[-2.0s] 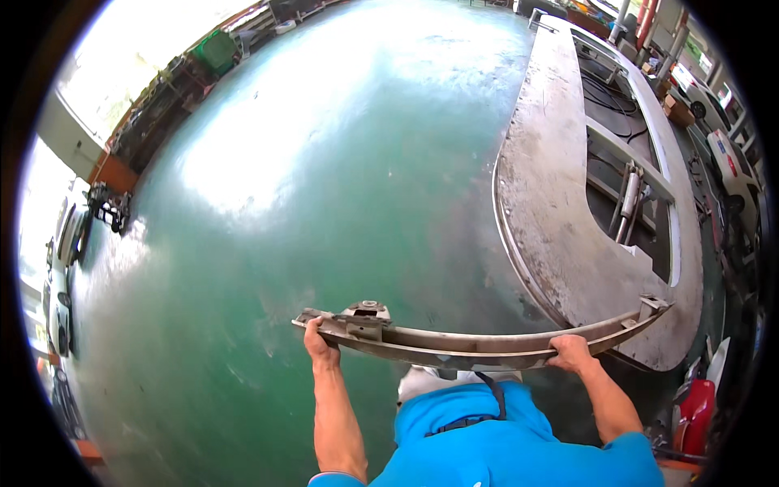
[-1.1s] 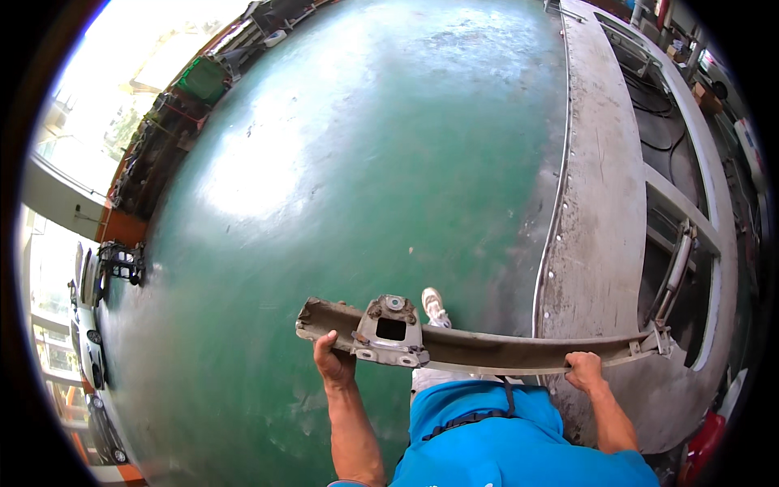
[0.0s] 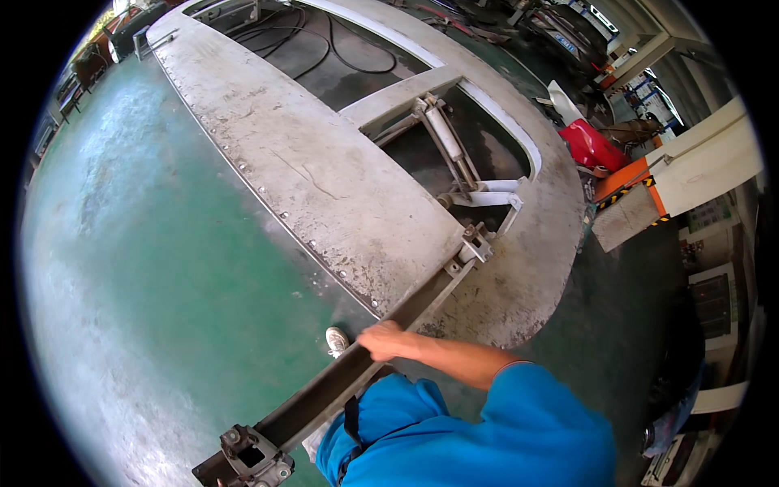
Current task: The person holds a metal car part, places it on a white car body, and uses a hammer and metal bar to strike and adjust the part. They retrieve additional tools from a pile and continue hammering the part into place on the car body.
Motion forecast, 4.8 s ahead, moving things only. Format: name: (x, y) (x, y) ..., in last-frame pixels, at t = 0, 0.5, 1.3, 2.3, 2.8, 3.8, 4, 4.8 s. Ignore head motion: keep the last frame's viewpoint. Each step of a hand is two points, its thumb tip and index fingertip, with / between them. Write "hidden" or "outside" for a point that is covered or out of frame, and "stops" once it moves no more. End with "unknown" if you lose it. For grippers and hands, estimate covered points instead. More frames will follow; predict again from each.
curved metal bumper beam: (359, 362) (284, 383) (264, 409) (266, 406) (277, 398) (280, 392) (278, 391) (288, 385)
left hand: (221, 474)/(215, 470) (209, 448)/(204, 434) (209, 438)/(202, 426) (215, 441)/(208, 431) stops
right hand: (373, 352)/(369, 347) (219, 421)/(213, 415) (225, 432)/(216, 438) (232, 403)/(227, 403) (250, 366)/(246, 357) (269, 425)/(269, 415) (269, 428)/(270, 420) (273, 432)/(268, 425)

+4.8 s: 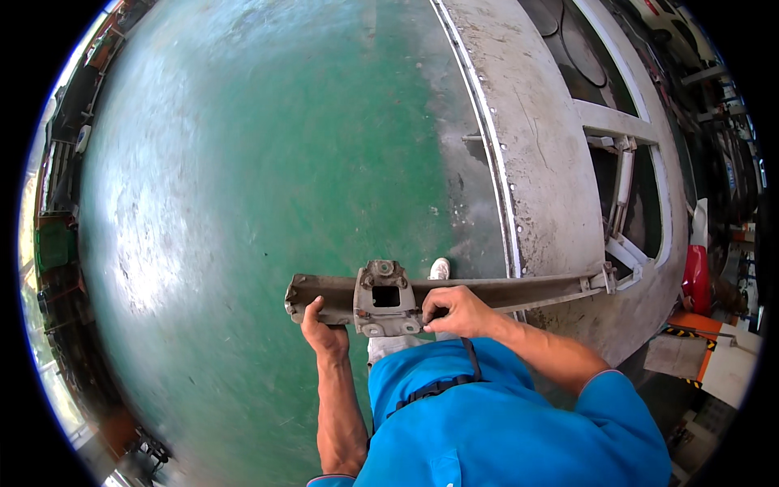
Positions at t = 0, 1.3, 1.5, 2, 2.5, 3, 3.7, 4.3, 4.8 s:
curved metal bumper beam: (481, 295) (466, 299) (473, 300) (472, 299) (448, 299) (463, 297) (486, 248) (433, 45) outside
left hand: (317, 300)/(316, 285) (323, 304)/(320, 290) (325, 301)/(320, 286) (325, 300)/(319, 284) (318, 293)/(319, 285) (312, 279)/(313, 266) (318, 192)/(324, 174) outside outside
right hand: (430, 328)/(430, 319) (377, 287)/(375, 280) (380, 285)/(374, 277) (382, 314)/(367, 312) (462, 307)/(454, 271) (481, 316)/(496, 281) (511, 282)/(513, 242) (476, 130)/(485, 89) (453, 9)/(448, 2)

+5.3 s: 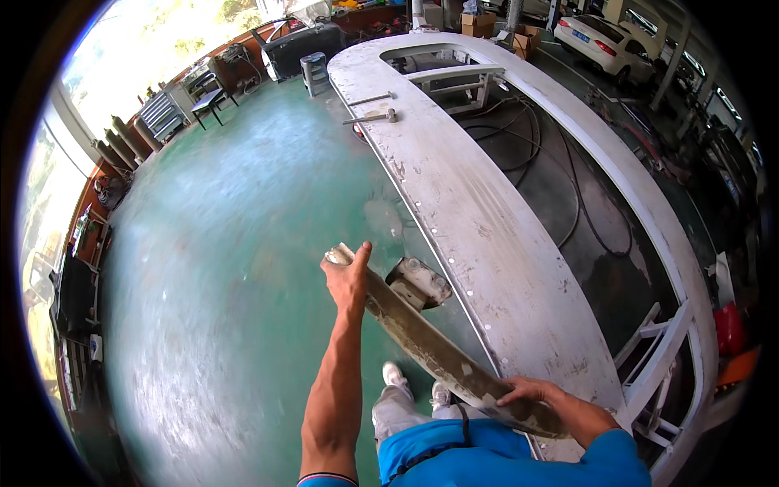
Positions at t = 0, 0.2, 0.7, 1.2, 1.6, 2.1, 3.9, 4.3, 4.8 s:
curved metal bumper beam: (438, 354) (407, 304) (376, 189) (386, 129) (394, 135) (403, 150) (413, 145) stops
left hand: (366, 244)/(331, 256) (342, 204)/(312, 219) (324, 120)/(315, 125) (315, 88)/(314, 85) (326, 103)/(326, 111) (337, 122)/(335, 123) (363, 109)/(362, 108) (361, 111)/(360, 111) (352, 120)/(349, 122)
right hand: (498, 405)/(489, 390) (470, 356)/(467, 354) (415, 230)/(422, 227) (402, 164)/(414, 147) (409, 158)/(418, 140) (408, 162)/(418, 149) (376, 113)/(374, 119) (382, 131)/(376, 139) (381, 129)/(377, 137)

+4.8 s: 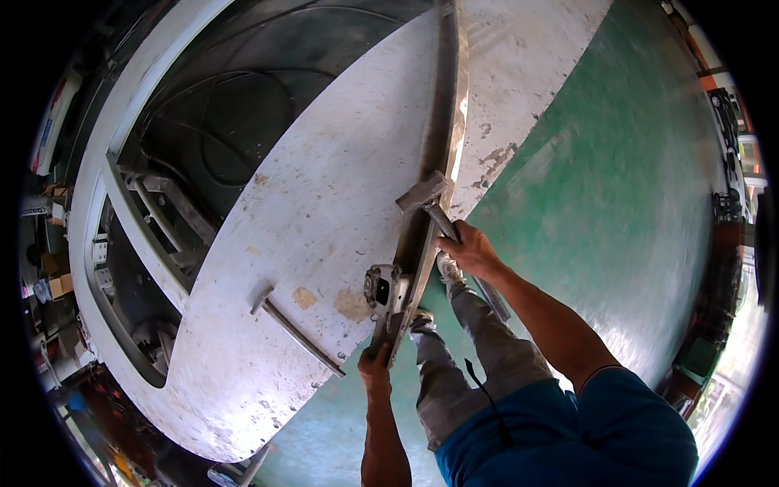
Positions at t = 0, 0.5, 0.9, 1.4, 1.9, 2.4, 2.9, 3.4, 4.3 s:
curved metal bumper beam: (441, 158) (445, 182) (442, 188) (442, 184) (451, 167) (436, 162) (388, 176) (384, 172) (383, 164)
steel-handled sledgehammer: (447, 228) (431, 229) (425, 230) (425, 229) (429, 228) (420, 222) (451, 237) (429, 229) (400, 249)
left hand: (384, 344)/(384, 348) (399, 349)/(403, 349) (394, 354)/(384, 348) (415, 352)/(392, 336) (423, 327)/(410, 333) (397, 324)/(388, 339) (345, 316)/(350, 332) (337, 310)/(346, 327) (344, 319)/(349, 339)
right hand: (434, 241)/(452, 241) (421, 245)/(439, 241) (429, 257)/(412, 246) (429, 255)/(412, 244) (422, 245)/(437, 239) (424, 238)/(442, 233) (466, 253)/(471, 251) (433, 229)/(439, 230) (423, 111)/(407, 114)

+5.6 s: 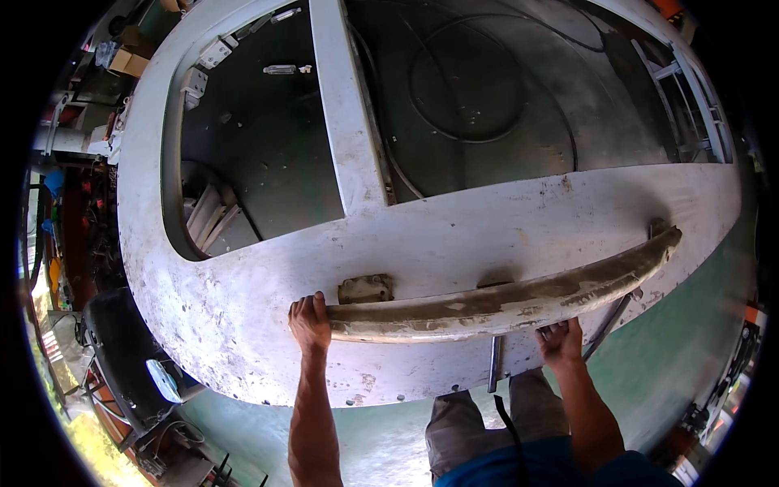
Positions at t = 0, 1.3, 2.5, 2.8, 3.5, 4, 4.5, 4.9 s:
curved metal bumper beam: (505, 307) (494, 332) (487, 321) (489, 322) stops
right hand: (572, 309)/(557, 310) (557, 292)/(560, 284) stops

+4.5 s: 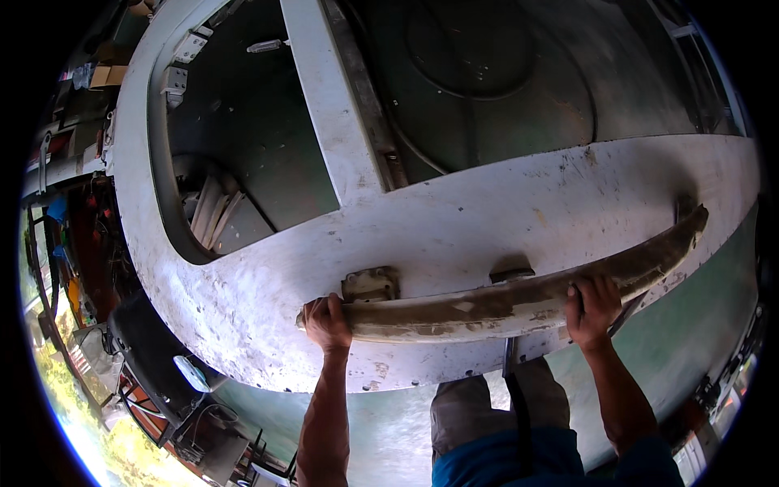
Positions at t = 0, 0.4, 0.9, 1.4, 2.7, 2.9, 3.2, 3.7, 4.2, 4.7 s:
curved metal bumper beam: (509, 308) (509, 307) (513, 307) (509, 306) (512, 294) (518, 284) (545, 252) (544, 219) stops
left hand: (334, 299)/(339, 306) (335, 297)/(339, 305) (336, 296)/(341, 304) (336, 299)/(341, 301) (331, 292)/(334, 293) (321, 286)/(324, 285) (345, 347)/(331, 334) (424, 425)/(420, 420) (388, 460)/(388, 454) outside
right hand: (575, 290)/(577, 282) (576, 290)/(578, 280) (577, 290)/(579, 280) (576, 290)/(579, 281) (571, 286)/(577, 289) (567, 284)/(573, 288) (549, 276)/(558, 277) (542, 372)/(545, 367) (469, 360)/(478, 350) (386, 397)/(396, 386)

